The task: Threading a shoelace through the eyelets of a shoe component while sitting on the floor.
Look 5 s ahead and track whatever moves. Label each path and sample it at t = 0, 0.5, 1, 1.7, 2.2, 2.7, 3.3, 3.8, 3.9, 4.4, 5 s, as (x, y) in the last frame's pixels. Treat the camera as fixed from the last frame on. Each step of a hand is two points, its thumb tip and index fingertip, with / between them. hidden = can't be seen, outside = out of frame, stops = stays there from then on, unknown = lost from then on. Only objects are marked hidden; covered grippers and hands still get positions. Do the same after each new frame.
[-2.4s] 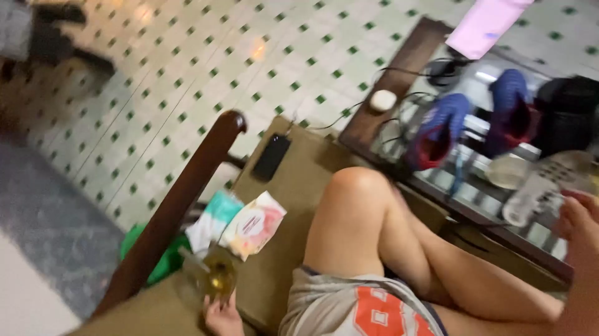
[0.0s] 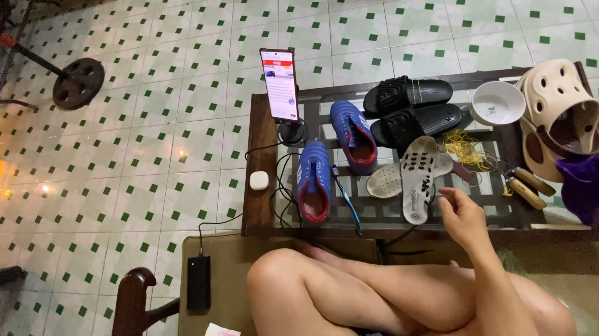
white perforated insole with black lacing: (417, 179) (417, 179) (417, 179) (417, 179) (417, 179) (417, 179) (417, 179) (417, 179) (417, 179) (422, 182) (409, 193)
black shoelace: (404, 235) (404, 235) (404, 235) (404, 235) (404, 235) (404, 235) (404, 235) (404, 235) (404, 235) (404, 235) (421, 252)
right hand: (443, 202)/(442, 193) (437, 206)/(439, 195) (433, 207)/(434, 197) (421, 200)/(431, 208) (426, 195)/(429, 191) (427, 194)/(429, 190) (427, 196)/(429, 190) (433, 195)/(433, 191) (445, 193)/(445, 189) (423, 203)/(435, 201) (409, 220)/(412, 195)

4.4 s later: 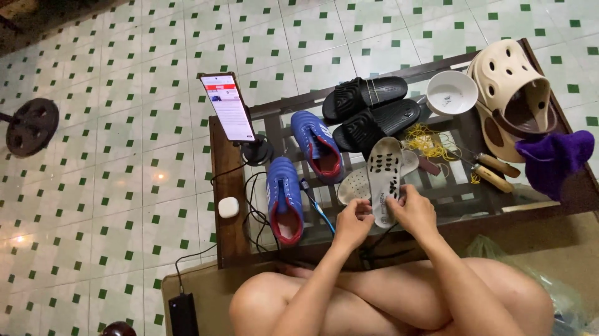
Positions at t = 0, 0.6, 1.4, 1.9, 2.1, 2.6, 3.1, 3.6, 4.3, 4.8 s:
white perforated insole with black lacing: (385, 180) (368, 197) (355, 205) (358, 204) (357, 213) (377, 185) stops
black shoelace: (379, 241) (390, 252) (426, 199) (404, 213) (391, 224) (402, 210) (400, 201) stops
left hand: (372, 218)/(369, 204) (365, 200)/(360, 185) (341, 219)/(337, 180) (356, 198)/(355, 189) (357, 196)/(357, 188) (234, 154)/(243, 149) (217, 145)/(205, 142) (221, 147)/(219, 139) (256, 131)/(223, 122) (254, 130)/(223, 116)
right hand: (389, 200)/(401, 195) (373, 224)/(372, 198) (424, 192)/(429, 172) (389, 205)/(383, 188) (374, 212)/(371, 213) (388, 188)/(393, 203) (390, 179)/(393, 192) stops

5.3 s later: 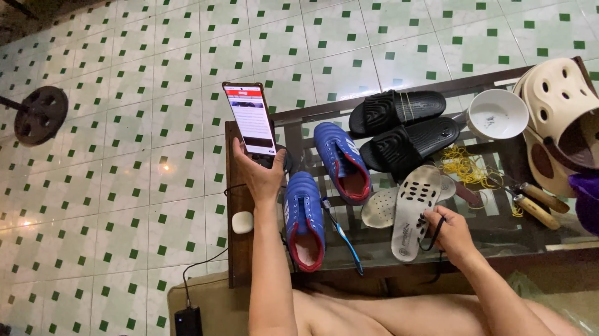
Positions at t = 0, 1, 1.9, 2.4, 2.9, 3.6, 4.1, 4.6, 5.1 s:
white perforated insole with black lacing: (415, 212) (415, 213) (415, 213) (415, 213) (415, 214) (415, 214) (418, 217) (398, 235) (372, 221)
black shoelace: (437, 233) (438, 233) (437, 233) (437, 233) (437, 234) (437, 233) (441, 239) (425, 270) (426, 225)
left hand: (285, 148)/(237, 136) (285, 152)/(244, 136) (285, 151)/(254, 133) (285, 152)/(251, 138) (283, 152)/(253, 130) (283, 154)/(245, 131) (292, 174)/(273, 160) (398, 242)/(397, 229) (372, 222)/(373, 205)
right hand: (428, 212)/(434, 226) (426, 211)/(433, 226) (428, 212)/(435, 226) (429, 211)/(437, 225) (428, 212)/(435, 227) (428, 211)/(434, 227) (429, 214)/(435, 229) (412, 246)/(404, 248) (439, 232)/(432, 233)

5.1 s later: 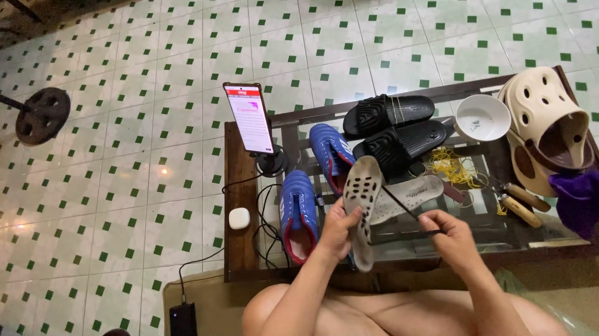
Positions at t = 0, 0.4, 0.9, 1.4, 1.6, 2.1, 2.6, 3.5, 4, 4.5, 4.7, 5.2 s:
white perforated insole with black lacing: (361, 209) (359, 213) (360, 213) (363, 220) (360, 223) (374, 225) (377, 235) (369, 223) (369, 226) (379, 225) (376, 230) (371, 217)
black shoelace: (412, 215) (431, 224) (436, 207) (417, 210) (415, 208) (435, 210) stops
left hand: (361, 209)/(362, 195) (347, 203)/(355, 197) (359, 213)/(361, 197) (361, 209)/(361, 199) (359, 209)/(356, 202) (368, 209)/(371, 202) (372, 213)/(372, 210) (353, 202)/(354, 208) (366, 213)/(363, 206) (377, 224)/(374, 218) (371, 217)/(367, 213) (363, 211)/(361, 207)
right hand: (424, 222)/(418, 223) (449, 253)/(439, 238) (456, 209)/(451, 205) (423, 210)/(417, 205) (422, 209)/(418, 200) (383, 245)/(383, 240) (391, 244)/(388, 245) (389, 249)/(385, 245) (387, 251)/(378, 249) (388, 249)/(384, 253) (387, 251)/(383, 254) (392, 246)/(386, 245)

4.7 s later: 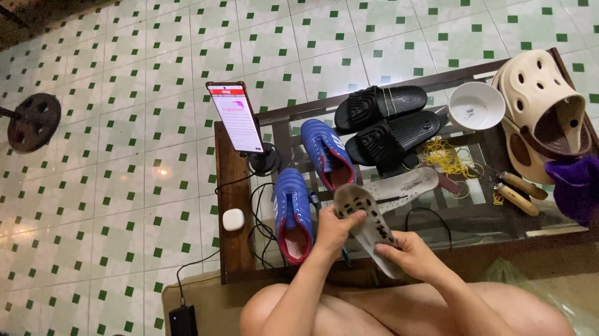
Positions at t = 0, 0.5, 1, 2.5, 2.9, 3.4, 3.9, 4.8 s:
white perforated insole with black lacing: (369, 229) (362, 216) (363, 215) (378, 199) (376, 200) (373, 201) stops
left hand: (362, 216)/(358, 212) (353, 210)/(352, 206) (349, 203)/(350, 200) (269, 146)/(229, 134) (268, 146)/(233, 131) (267, 147)/(236, 136) (267, 147)/(235, 135) (270, 148)/(220, 142)
right hand: (380, 249)/(377, 252) (385, 243)/(379, 243) (385, 242)/(378, 243) (395, 229)/(388, 230) (394, 230)/(387, 231) (391, 230)/(384, 232) stops

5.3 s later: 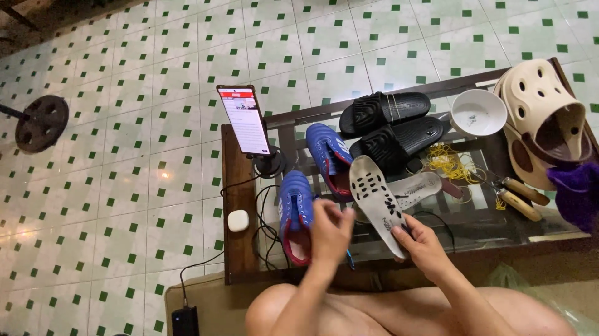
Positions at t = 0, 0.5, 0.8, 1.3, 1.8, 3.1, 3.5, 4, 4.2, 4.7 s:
white perforated insole with black lacing: (378, 204) (370, 210) (355, 196) (318, 189) (338, 203) (346, 206) stops
black shoelace: (433, 216) (431, 215) (395, 232) (408, 219) (412, 234) stops
left hand: (349, 211)/(332, 204) (384, 224)/(383, 220) (370, 214)/(368, 208) (331, 202)/(327, 187) (348, 224)/(350, 206) (354, 230)/(357, 214) (356, 231)/(358, 214) stops
right hand: (396, 230)/(388, 217) (390, 243)/(381, 241) (395, 240)/(388, 240) (452, 222)/(445, 211) (446, 214)/(447, 210) (440, 214)/(442, 211) (439, 215)/(442, 212) stops

